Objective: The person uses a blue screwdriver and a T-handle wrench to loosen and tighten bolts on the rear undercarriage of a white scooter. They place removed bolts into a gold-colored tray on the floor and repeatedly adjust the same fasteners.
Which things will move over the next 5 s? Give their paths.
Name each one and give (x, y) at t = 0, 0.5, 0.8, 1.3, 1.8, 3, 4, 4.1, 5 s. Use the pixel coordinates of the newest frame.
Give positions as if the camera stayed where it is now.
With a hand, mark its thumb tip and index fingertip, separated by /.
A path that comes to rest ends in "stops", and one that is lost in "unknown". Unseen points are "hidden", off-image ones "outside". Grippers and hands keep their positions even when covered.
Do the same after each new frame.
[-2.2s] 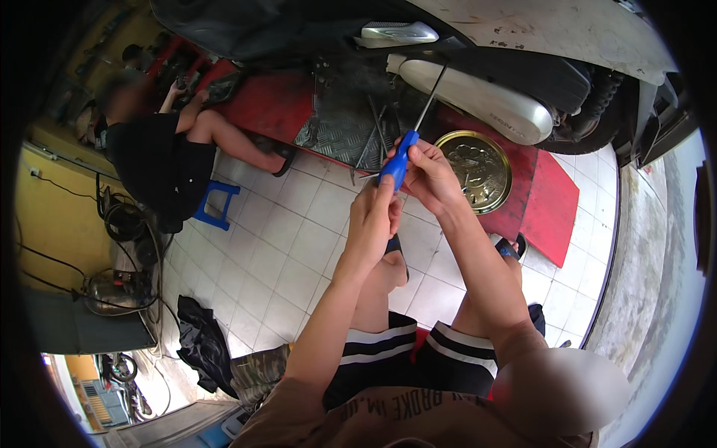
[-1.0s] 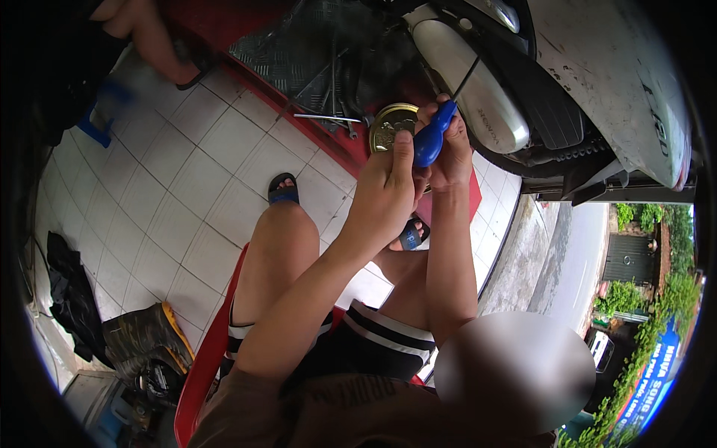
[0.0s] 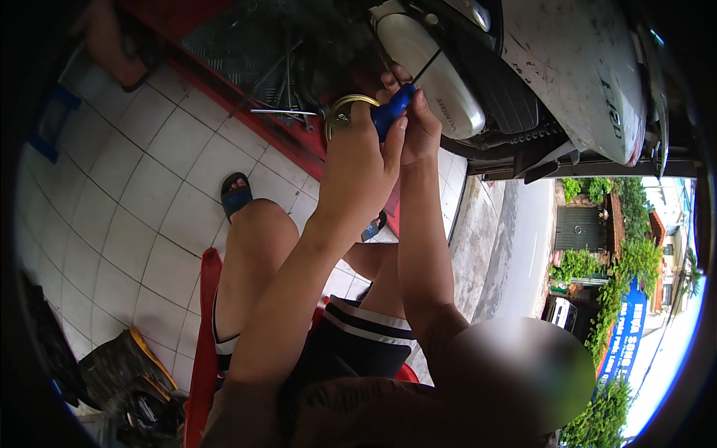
blue-handled screwdriver: (404, 95) (411, 96) (408, 93) (400, 91) (405, 95) (326, 171) (432, 197) (458, 209) (497, 187)
left hand: (400, 114)/(382, 108) (410, 104)/(388, 95) (409, 103)/(391, 94) (383, 87)/(398, 107) (401, 105)/(394, 105) (323, 186)/(304, 193) (407, 216)/(403, 201) (415, 222)/(411, 219) (469, 230)/(455, 224)
right hand: (424, 82)/(396, 71) (429, 94)/(408, 77) (421, 87)/(401, 66) (418, 84)/(401, 81) (441, 46)/(444, 43) (371, 152)/(368, 154) (452, 180)/(424, 183) (480, 194)/(452, 193) (505, 178)/(505, 155)

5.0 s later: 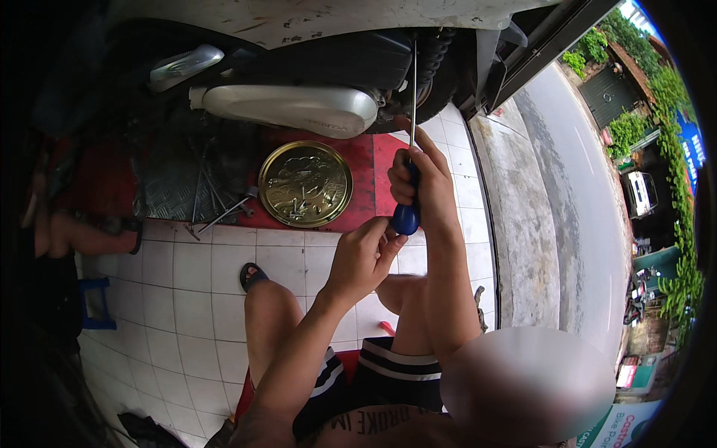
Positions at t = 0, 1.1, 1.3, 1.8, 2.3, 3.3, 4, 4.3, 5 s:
blue-handled screwdriver: (411, 166) (418, 163) (420, 158) (410, 148) (445, 144) (445, 138) (442, 141) (445, 142) (435, 139)
left hand: (406, 236)/(388, 237) (418, 233)/(404, 238) (430, 232)/(406, 247) (390, 207)/(404, 231) (469, 211)/(421, 207) (468, 204)/(425, 206) (446, 197)/(434, 207) (464, 215)/(426, 214) (452, 205)/(414, 213)
right hand: (412, 149)/(400, 121) (419, 148)/(404, 121) (422, 139)/(400, 116) (415, 124)/(377, 107) (451, 149)/(415, 131) (444, 142)/(417, 126) (447, 150)/(431, 132) (450, 141)/(420, 134) (441, 144)/(411, 132)

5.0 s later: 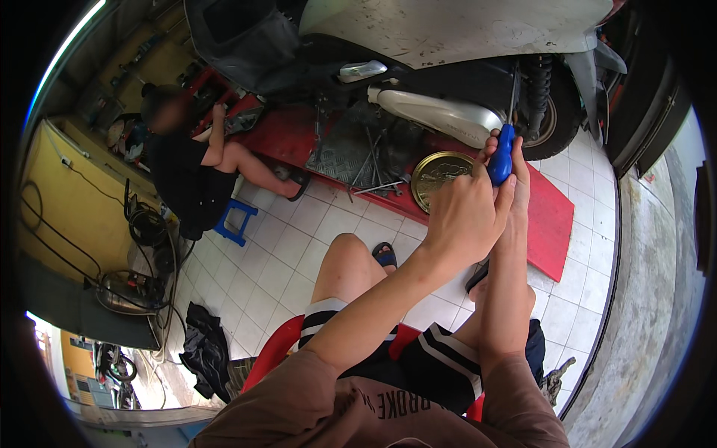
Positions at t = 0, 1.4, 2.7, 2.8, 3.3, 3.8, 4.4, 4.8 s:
blue-handled screwdriver: (507, 133) (496, 129) (491, 127) (489, 128) (487, 129) (494, 130) (491, 138) (492, 136)
left hand: (510, 179)/(487, 186) (497, 164)/(475, 173) (483, 156)/(481, 168) (471, 154)/(477, 171) (482, 160)/(463, 152) (486, 159)/(473, 141) (485, 171)/(474, 153) (493, 174)/(479, 152)
right hand: (520, 143)/(496, 131) (508, 138)/(486, 122) (506, 138)/(484, 122) (501, 139)/(483, 122) (501, 134)/(483, 120) (506, 142)/(487, 128) (497, 135)/(477, 136) (502, 142)/(477, 131)

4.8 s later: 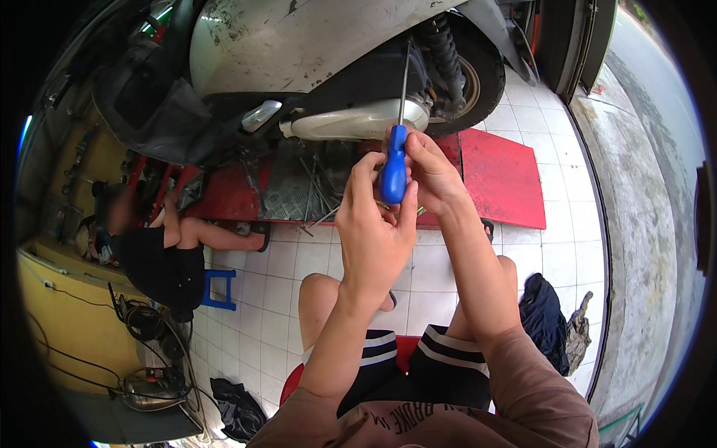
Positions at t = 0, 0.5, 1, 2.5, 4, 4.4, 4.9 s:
blue-handled screwdriver: (399, 136) (394, 138) (390, 136) (441, 256) (409, 195) (419, 219) (414, 224)
left hand: (412, 179)/(388, 161) (403, 176)/(385, 155) (402, 177)/(382, 165) (447, 277)/(441, 249) (419, 241)/(404, 200) (433, 236)/(429, 235) (436, 233)/(436, 240)
right hand: (414, 137)/(386, 135) (407, 136)/(388, 128) (403, 131)/(378, 130) (455, 169)/(459, 167) (406, 157)/(409, 170) (406, 203)/(408, 216) (415, 232)/(414, 234)

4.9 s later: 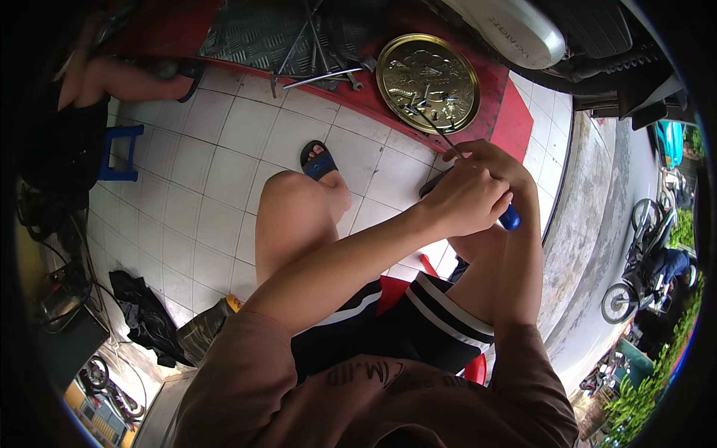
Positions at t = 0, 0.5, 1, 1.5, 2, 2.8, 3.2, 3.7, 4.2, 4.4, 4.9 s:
blue-handled screwdriver: (466, 159) (467, 172) (470, 173) (471, 172) (472, 165) (483, 159) (477, 143) (465, 145) (467, 145) (475, 134) (475, 134)
left hand: (510, 199)/(497, 200) (489, 203)/(478, 204) (487, 202)/(474, 204) (484, 202)/(473, 204) (480, 207)/(472, 207) (441, 221)/(431, 213) (450, 218)/(439, 210) (450, 218)/(438, 212) (448, 216)/(440, 208) (438, 216)/(440, 201) (435, 207)/(425, 196)
right hand: (455, 164)/(446, 163) (466, 175)/(460, 162) (472, 172)/(461, 152) (473, 173)/(463, 153) (473, 164)/(464, 148) (482, 154)/(481, 142) (477, 137)/(481, 128) (465, 136)/(470, 136) (457, 163)/(462, 167) (439, 156)/(441, 161) (441, 150)/(438, 148)

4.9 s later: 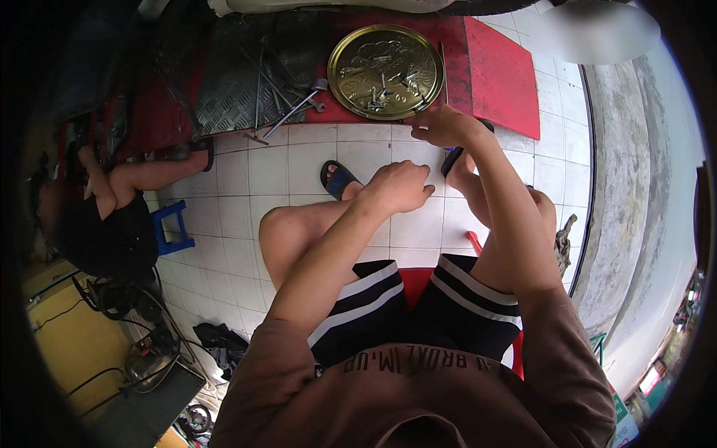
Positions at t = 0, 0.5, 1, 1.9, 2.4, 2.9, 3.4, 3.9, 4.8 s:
blue-handled screwdriver: (446, 99) (446, 99) (446, 99) (446, 99) (446, 99) (446, 99) (446, 99) (446, 99) (363, 128)
metal T-handle wrench: (288, 114) (288, 114) (288, 111) (200, 80) (319, 96) (434, 121) (453, 103) (436, 93) (430, 92)
left hand: (429, 188)/(420, 180) (274, 98)/(266, 100) (284, 118)/(283, 113) (198, 94)/(193, 102) (306, 77)/(291, 82) (408, 112)/(415, 108) (366, 116)/(350, 110) (378, 106)/(366, 93) (356, 145)/(342, 146)
right hand: (416, 130)/(418, 128) (425, 106)/(428, 105) (430, 104)/(433, 101) (428, 112)/(430, 110) (381, 118)/(359, 158) (444, 95)/(429, 92) (457, 127)/(441, 117) (438, 123)/(428, 130) (440, 130)/(440, 128)

